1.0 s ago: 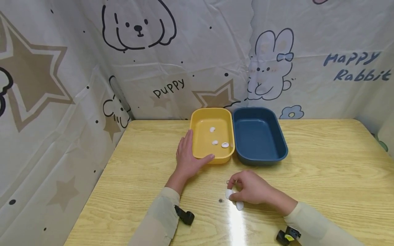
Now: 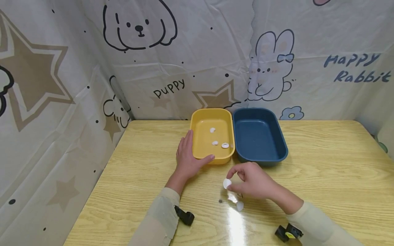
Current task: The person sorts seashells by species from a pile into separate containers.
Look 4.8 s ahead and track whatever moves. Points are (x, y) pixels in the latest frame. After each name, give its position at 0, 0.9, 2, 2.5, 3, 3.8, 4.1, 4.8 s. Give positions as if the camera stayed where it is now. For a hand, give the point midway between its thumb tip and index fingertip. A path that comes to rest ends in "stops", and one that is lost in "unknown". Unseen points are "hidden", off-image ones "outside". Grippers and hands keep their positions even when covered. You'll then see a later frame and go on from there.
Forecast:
white seashell: (227, 183) (220, 157) (220, 128) (220, 127) (222, 128) (224, 139) stops
right hand: (226, 182) (220, 158) (220, 128) (221, 127) (222, 128) (223, 127) (225, 127) (227, 136)

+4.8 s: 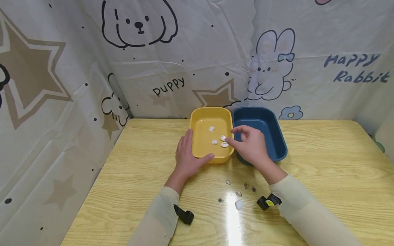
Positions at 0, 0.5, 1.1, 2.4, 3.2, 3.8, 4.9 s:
right hand: (227, 135) (230, 152) (231, 176) (237, 202) (237, 204) (237, 203) (235, 198)

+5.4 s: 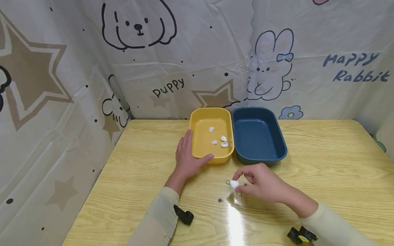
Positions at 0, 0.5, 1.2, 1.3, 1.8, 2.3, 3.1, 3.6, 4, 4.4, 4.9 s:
white seashell: (235, 184) (229, 166) (219, 141) (219, 137) (214, 126) (211, 123) (210, 125) (217, 138) stops
right hand: (233, 185) (228, 168) (219, 142) (218, 138) (213, 127) (210, 123) (209, 125) (210, 122) (214, 123) (214, 128) (216, 139)

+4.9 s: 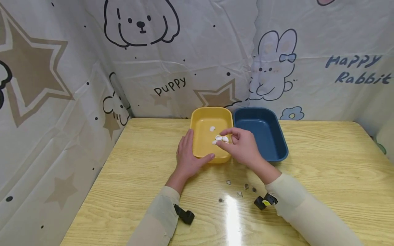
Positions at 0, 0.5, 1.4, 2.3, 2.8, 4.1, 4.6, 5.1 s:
small beige spiral shell: (228, 182) (228, 182) (228, 182) (228, 181) (228, 185) (232, 155) (235, 139) (237, 128)
right hand: (217, 139) (222, 152) (227, 172) (226, 180) (227, 184) (230, 154) (233, 138) (236, 127)

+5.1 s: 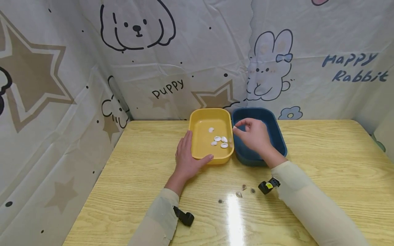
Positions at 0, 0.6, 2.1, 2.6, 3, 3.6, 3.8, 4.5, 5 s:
small beige spiral shell: (235, 128) (240, 127) (246, 138) stops
right hand: (233, 128) (239, 126) (243, 132) (243, 146) (247, 160) (252, 182) (252, 186) (249, 190) (249, 190)

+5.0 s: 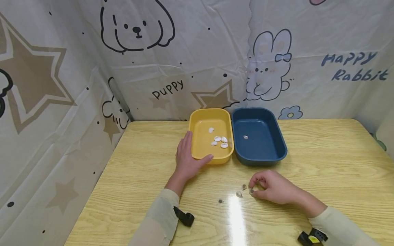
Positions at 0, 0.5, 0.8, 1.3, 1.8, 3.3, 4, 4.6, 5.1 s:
small dark round shell: (252, 191) (252, 185) (250, 175) (249, 152) (246, 134) (238, 141) stops
right hand: (249, 190) (249, 184) (248, 175) (247, 153) (244, 135) (241, 129) (241, 129) (239, 143) (242, 163)

